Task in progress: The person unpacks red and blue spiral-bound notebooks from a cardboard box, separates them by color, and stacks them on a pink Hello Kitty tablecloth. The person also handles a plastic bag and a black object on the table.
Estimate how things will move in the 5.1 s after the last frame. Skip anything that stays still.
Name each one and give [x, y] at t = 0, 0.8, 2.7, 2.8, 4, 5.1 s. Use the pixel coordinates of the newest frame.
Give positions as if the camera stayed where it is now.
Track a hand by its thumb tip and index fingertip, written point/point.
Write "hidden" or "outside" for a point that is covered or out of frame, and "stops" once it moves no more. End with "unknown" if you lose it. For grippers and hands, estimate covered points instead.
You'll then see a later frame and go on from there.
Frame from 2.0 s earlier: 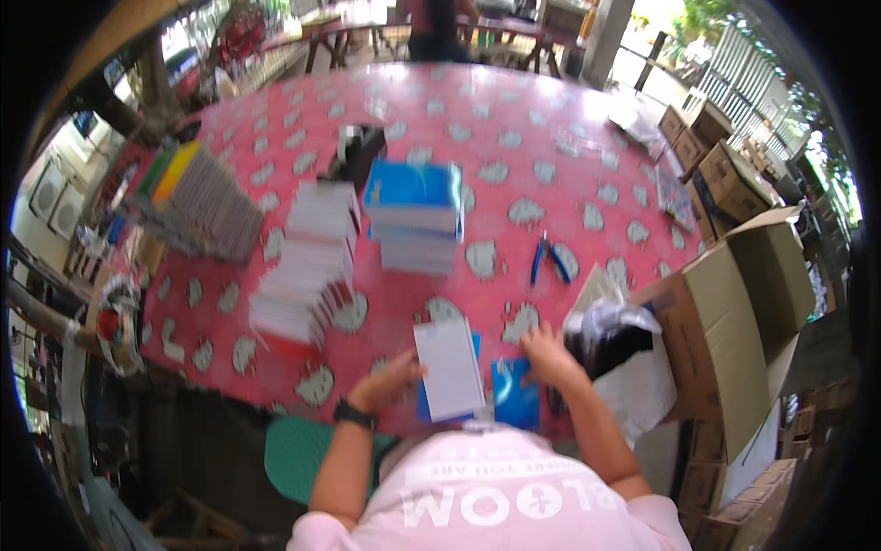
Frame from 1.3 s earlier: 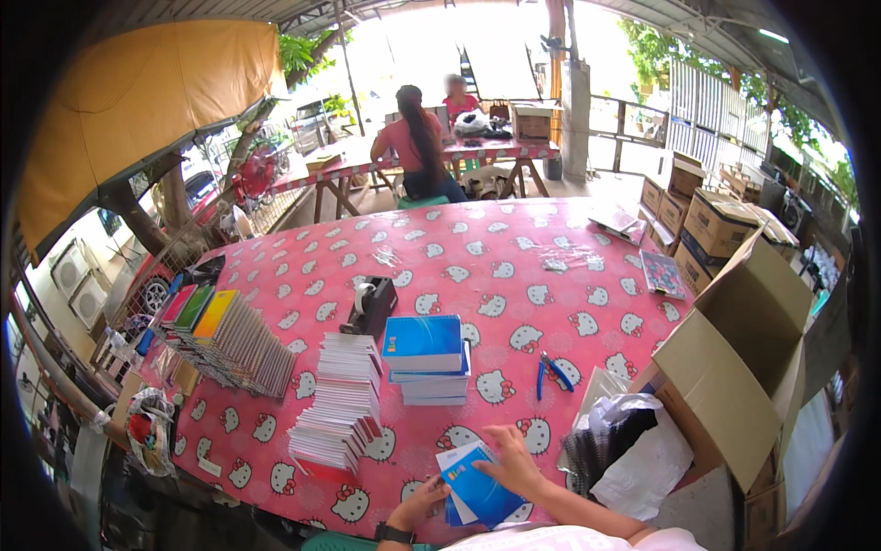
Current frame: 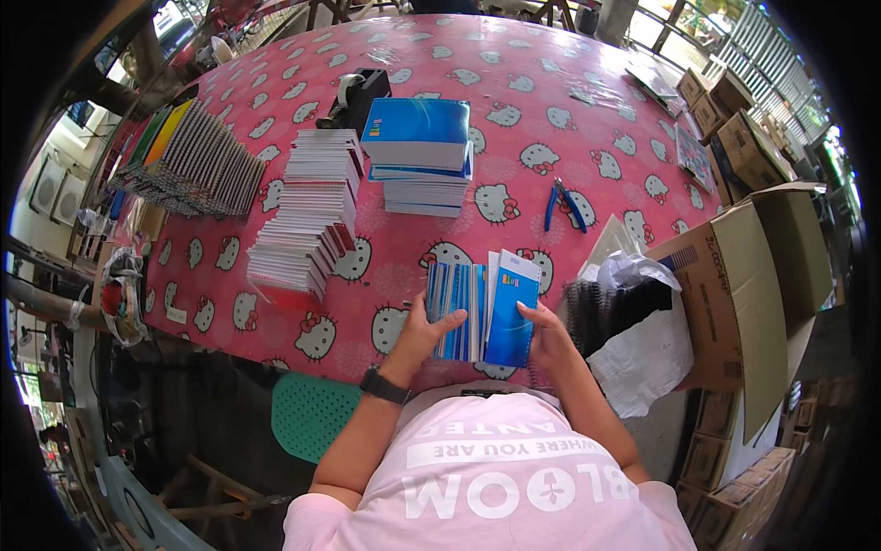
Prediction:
bundle of blue notebooks: [471, 311] [442, 270] [433, 288] [435, 291] [416, 225] [416, 225]
left hand: [465, 315]/[437, 290] [421, 282]/[412, 232] [440, 341]/[376, 275] [437, 339]/[374, 274] [341, 285]/[366, 277] [331, 344]/[326, 344]
right hand: [521, 303]/[507, 292] [479, 320]/[459, 297] [472, 320]/[466, 239] [476, 322]/[465, 240] [478, 266]/[476, 251] [463, 315]/[458, 302]

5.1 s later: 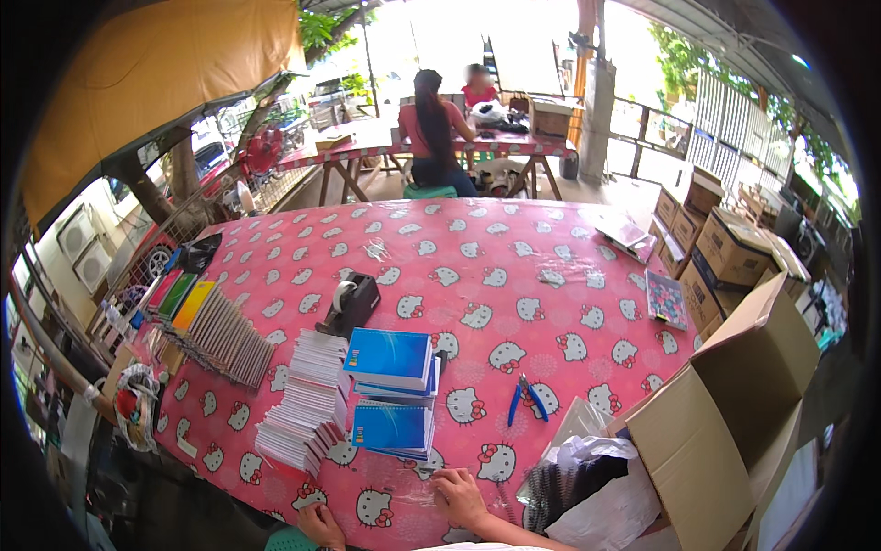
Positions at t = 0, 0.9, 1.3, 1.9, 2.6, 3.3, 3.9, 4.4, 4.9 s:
open cardboard box: [723, 413] [723, 413] [723, 413] [725, 394] [806, 437] hidden hidden hidden hidden
white plastic wrapping bag: [606, 496] [606, 496] [606, 496] [606, 496] [606, 496] [606, 496] [621, 483] [607, 472] [574, 473]
bunch of black spiral coils: [571, 489] [571, 489] [571, 489] [571, 489] [571, 489] [573, 493] [575, 496] [563, 484] [529, 485]
left hand: [325, 506]/[319, 505] [327, 503]/[320, 500] [329, 499]/[324, 499] [332, 500]/[324, 496] [606, 517]/[602, 508] [676, 467]/[664, 453] [465, 502]/[452, 490] [503, 499]/[485, 476] [538, 499]/[513, 464]
right hand: [439, 494]/[434, 484] [437, 491]/[434, 483] [447, 500]/[440, 487] [701, 453]/[736, 429] unknown

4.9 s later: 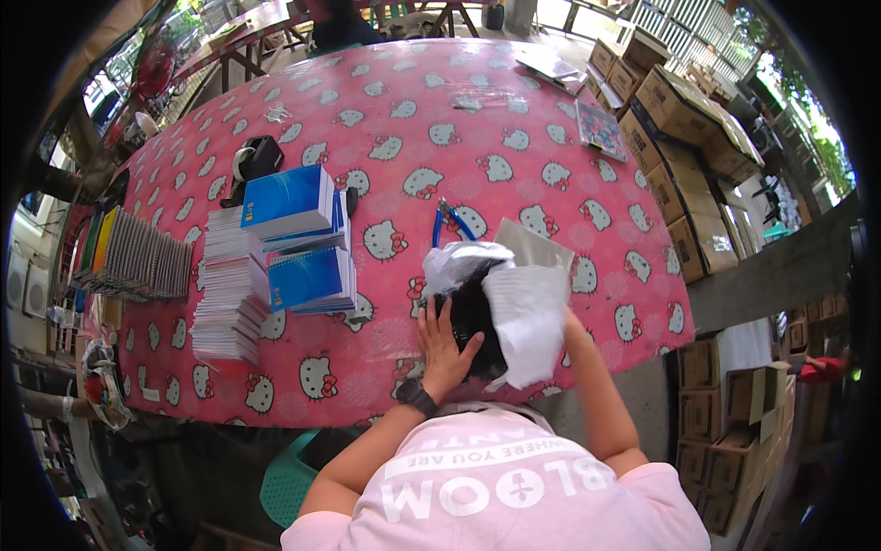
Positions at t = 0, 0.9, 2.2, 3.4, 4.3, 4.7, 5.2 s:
white plastic wrapping bag: [512, 306] [563, 263] [600, 273] [420, 364] [261, 369] [170, 437] hidden
bunch of black spiral coils: [465, 324] [455, 312] [412, 335] [378, 349] stops
left hand: [479, 338]/[443, 301] [541, 315]/[547, 272] [466, 340]/[464, 318] [424, 329]/[444, 295] [294, 394]/[276, 374] [147, 431]/[152, 431] [222, 448]/[216, 447]
right hand: [526, 306]/[518, 302] [610, 273]/[603, 276] [617, 313]/[626, 306] [425, 341]/[448, 320] [301, 325]/[278, 323] [179, 394]/[185, 377] [205, 368]/[210, 361]

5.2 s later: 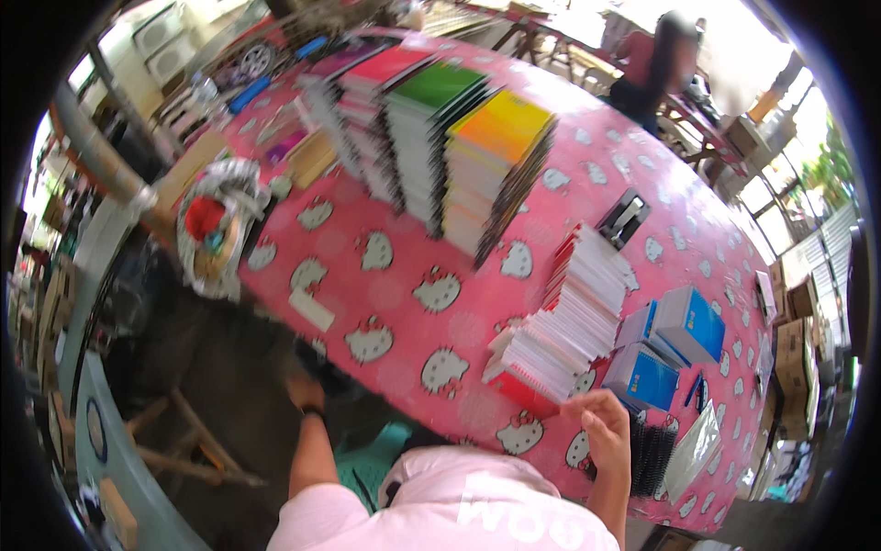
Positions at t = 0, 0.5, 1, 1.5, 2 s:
left hand: [309, 386]/[301, 378] [452, 393]/[448, 385] [458, 395]/[453, 386] [460, 401]/[454, 391] [445, 407]/[442, 395]
right hand: [581, 417]/[574, 404] [565, 471]/[547, 457] [568, 469]/[566, 456] [572, 468]/[575, 453] [556, 447]/[569, 441]

